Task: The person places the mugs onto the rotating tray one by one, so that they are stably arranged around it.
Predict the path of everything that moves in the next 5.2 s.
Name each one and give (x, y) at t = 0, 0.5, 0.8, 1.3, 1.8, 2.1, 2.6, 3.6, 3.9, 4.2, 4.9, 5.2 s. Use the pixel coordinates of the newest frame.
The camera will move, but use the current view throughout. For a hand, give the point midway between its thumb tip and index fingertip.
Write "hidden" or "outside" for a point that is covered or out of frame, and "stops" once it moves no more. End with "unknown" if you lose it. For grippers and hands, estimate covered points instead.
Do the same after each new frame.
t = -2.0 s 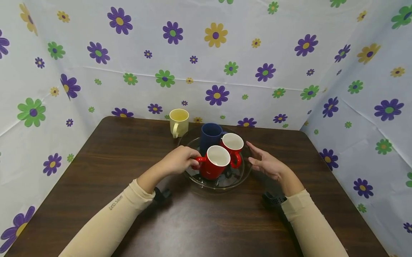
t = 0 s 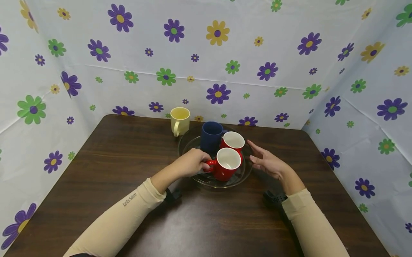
left hand: (210, 169) (210, 170) (206, 164) (179, 129) (171, 127) (174, 128) (176, 130) (172, 131) stops

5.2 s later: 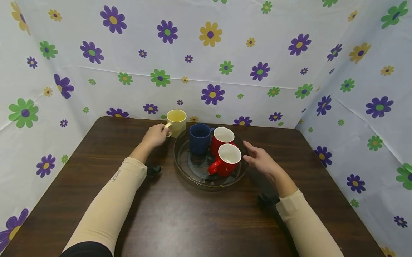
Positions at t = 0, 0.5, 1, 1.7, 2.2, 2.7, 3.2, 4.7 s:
pale yellow mug: (176, 123) (177, 123) (177, 122) (172, 123) (168, 122) (165, 121) (164, 119) (177, 132)
left hand: (166, 130) (167, 129) (168, 130) (163, 130) (156, 128) (152, 127) (150, 126) (156, 137)

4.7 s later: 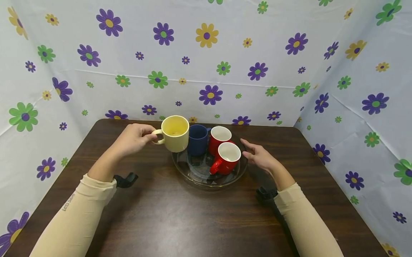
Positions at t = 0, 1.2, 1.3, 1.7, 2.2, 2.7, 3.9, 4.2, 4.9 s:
pale yellow mug: (175, 133) (196, 153) (196, 153) (200, 156) (202, 159) (202, 159) (203, 156) stops
left hand: (155, 139) (177, 152) (177, 152) (181, 153) (184, 156) (186, 154) (188, 147) stops

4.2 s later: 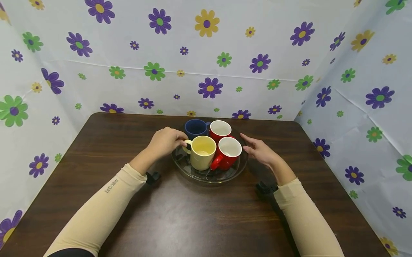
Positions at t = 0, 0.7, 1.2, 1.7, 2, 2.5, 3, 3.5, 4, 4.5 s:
left hand: (187, 143) (187, 143) (187, 134) (191, 136) (192, 137) (192, 137) (176, 130) (174, 143) stops
right hand: (242, 141) (242, 141) (242, 141) (242, 141) (242, 141) (242, 141) (241, 139) (240, 136) (235, 128) (228, 129)

